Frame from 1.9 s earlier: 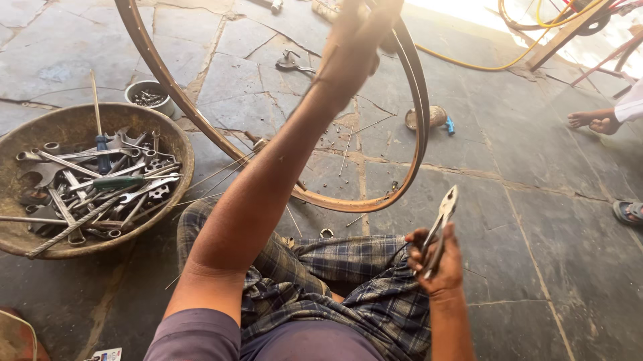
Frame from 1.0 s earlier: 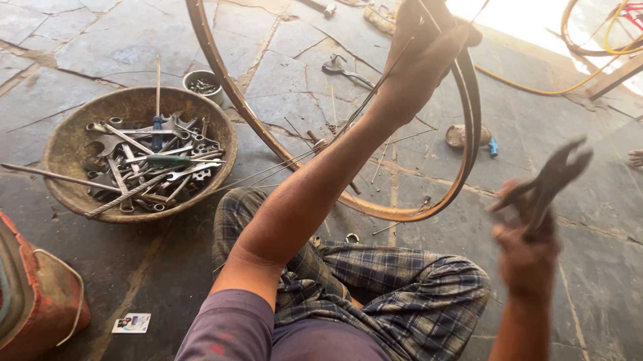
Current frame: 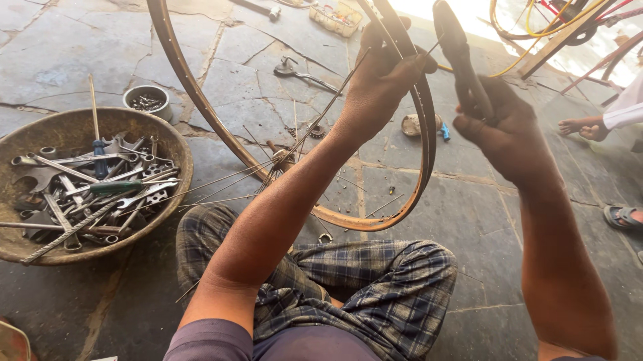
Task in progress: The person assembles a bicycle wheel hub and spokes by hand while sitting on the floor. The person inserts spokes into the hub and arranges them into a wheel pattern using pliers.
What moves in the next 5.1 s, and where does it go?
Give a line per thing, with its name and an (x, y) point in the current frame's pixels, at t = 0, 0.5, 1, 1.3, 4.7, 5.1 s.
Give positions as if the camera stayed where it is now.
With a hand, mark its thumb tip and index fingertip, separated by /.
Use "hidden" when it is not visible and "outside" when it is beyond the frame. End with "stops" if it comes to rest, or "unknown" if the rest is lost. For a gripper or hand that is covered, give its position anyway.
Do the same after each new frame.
rusty bicycle wheel rim: (292, 78) (285, 73) (285, 73) (271, 71) (550, 297) (550, 297)
metal pliers: (462, 65) (455, 78) (515, 63) (440, 161) hidden hidden
wheel hub with spokes: (283, 159) (282, 160) (266, 145) (253, 146) (355, 148) (362, 180)
left hand: (424, 56)/(430, 66) (413, 53)/(406, 31) (383, 22)/(380, 10) (370, 16)/outside (325, 102)/(335, 104) (347, 164)/(353, 161)
right hand: (458, 121)/(463, 85) (475, 147)/(437, 116) (528, 123)/(477, 90) (442, 183)/(439, 168) (390, 226)/(378, 231) (408, 227)/(386, 231)

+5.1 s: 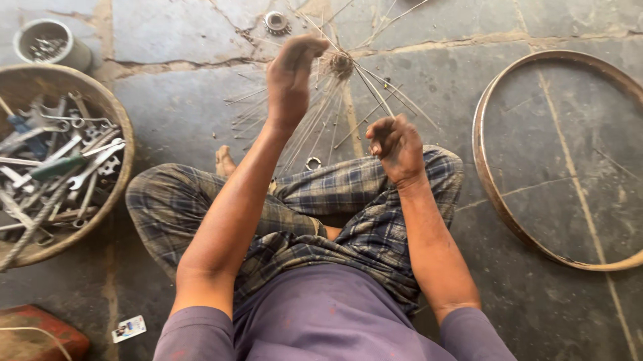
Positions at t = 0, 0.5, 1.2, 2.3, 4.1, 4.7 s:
wheel hub with spokes: (341, 65) (346, 73) (350, 75) (356, 61) (318, 7) (325, 29)
left hand: (311, 49)/(319, 43) (324, 116)/(311, 106) (318, 124)/(317, 112) (286, 84)/(289, 85) (206, 11)/(218, 2) (236, 45)/(245, 43)
right hand: (406, 116)/(379, 126) (408, 70)/(403, 55) (361, 67)/(366, 62) (386, 63)/(387, 47) (376, 0)/outside (352, 8)/(350, 9)

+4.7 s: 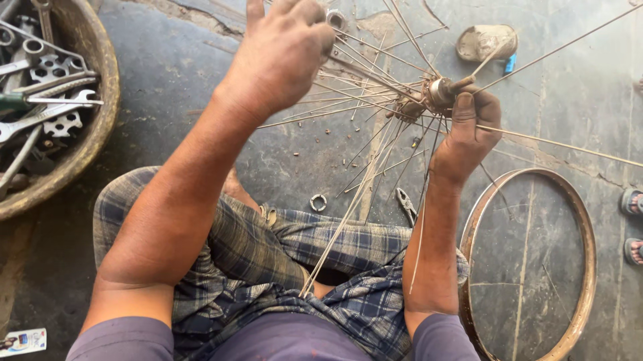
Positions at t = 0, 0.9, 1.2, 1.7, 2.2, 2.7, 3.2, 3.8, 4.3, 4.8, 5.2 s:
wheel hub with spokes: (427, 98) (410, 91) (412, 90) (406, 99) (399, 76) (397, 74) (396, 73) (388, 75) (402, 53) (395, 43) (388, 31)
left hand: (313, 46)/(322, 48) (378, 125)/(413, 47) (383, 136)/(409, 52) (378, 137)/(399, 49) (366, 112)/(393, 33) (359, 119)/(392, 33) (358, 115)/(390, 34) (357, 109)/(390, 33) (367, 97)/(392, 3) (359, 89)/outside (354, 82)/outside
right hand: (465, 93)/(460, 91) (463, 88)/(465, 71) (439, 105)/(490, 65) (438, 117)/(460, 91) (421, 137)/(429, 125) (394, 135)/(404, 121) (384, 126)/(399, 117) (376, 107)/(376, 96) (372, 128)/(365, 125) (381, 121)/(402, 96) (372, 126)/(373, 112)

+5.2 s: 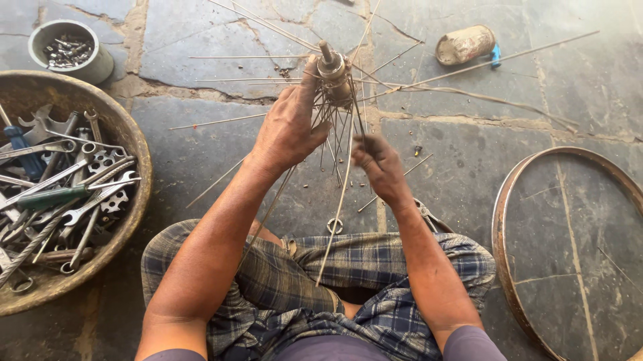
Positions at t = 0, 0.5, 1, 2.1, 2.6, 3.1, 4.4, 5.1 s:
wheel hub with spokes: (336, 78) (346, 85) (385, 109) (383, 146) (370, 141) (366, 146) (369, 154) (372, 152)
thin dark spoke: (359, 115) (366, 119) (400, 103) (393, 137) (392, 97) hidden (194, 199) (194, 199)
left hand: (326, 123)/(305, 56) (329, 135)/(320, 60) (355, 160)/(365, 86) (411, 118)/(403, 118) (444, 29)/(441, 46) outside/(344, 6) (425, 98)/(418, 101) (430, 116)/(421, 125)
right hand: (356, 152)/(354, 141) (370, 146)/(366, 144) (400, 136)/(397, 137) (391, 141)/(390, 135) (391, 153)/(389, 144) (393, 150)/(389, 142) (405, 144)/(400, 139) (407, 143)/(403, 136)

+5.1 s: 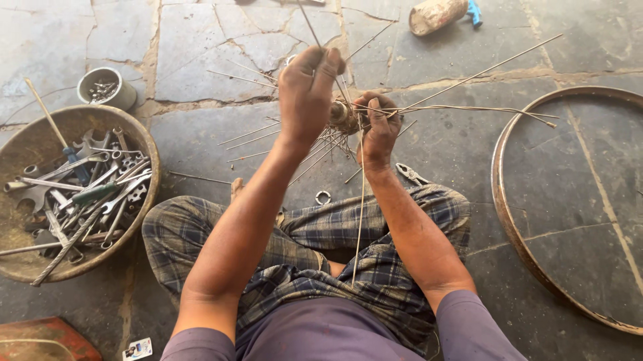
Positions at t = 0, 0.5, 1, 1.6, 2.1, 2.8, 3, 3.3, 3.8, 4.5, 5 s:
wheel hub with spokes: (344, 117) (344, 116) (340, 100) (320, 79) (331, 89) (347, 100) (348, 102) (345, 103) (348, 111) (360, 117) (363, 112)
thin metal spoke: hidden hidden (377, 100) (379, 138) (381, 169) stops
left hand: (336, 57)/(342, 70) (352, 94)/(348, 73) (336, 76)/(337, 77) (312, 47)/(316, 73) (335, 69)/(333, 70) (356, 94)/(356, 85) (356, 95)/(357, 89) (353, 94)/(353, 89) (356, 101)/(360, 98) (376, 112)/(372, 109) (379, 106)/(373, 110)
right hand: (374, 102)/(370, 97) (365, 102)/(357, 101) (364, 99)/(363, 99) (377, 144)/(381, 142) (368, 109)/(373, 92) (497, 82)/(478, 68) (506, 81)/(496, 66) (535, 97)/(546, 73) (538, 96)/(531, 94) (536, 103)/(510, 99) (506, 104)/(491, 118)

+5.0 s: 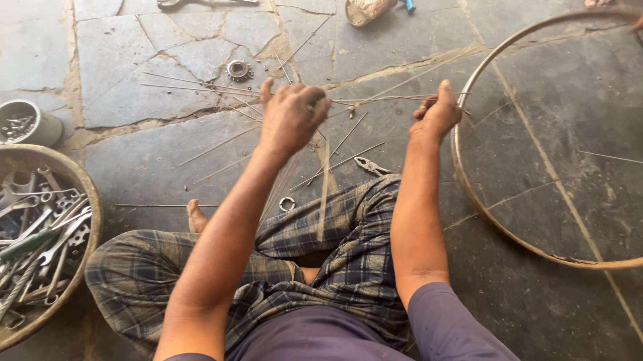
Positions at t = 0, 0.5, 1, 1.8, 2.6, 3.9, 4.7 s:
wheel hub with spokes: (311, 108) (306, 104) (325, 114) (319, 111) (303, 91) (295, 82) (288, 68)
left hand: (327, 100)/(322, 104) (321, 97)/(316, 93) (344, 120)/(329, 89) (337, 123)/(317, 79) (320, 74)/(307, 89) (306, 73)/(305, 71) (290, 45)/(292, 53)
right hand: (448, 81)/(436, 96) (449, 73)/(436, 68) (443, 94)/(446, 94) (416, 82)/(423, 79) (364, 104)/(361, 98) (341, 118)/(350, 100) (350, 124)/(348, 118)

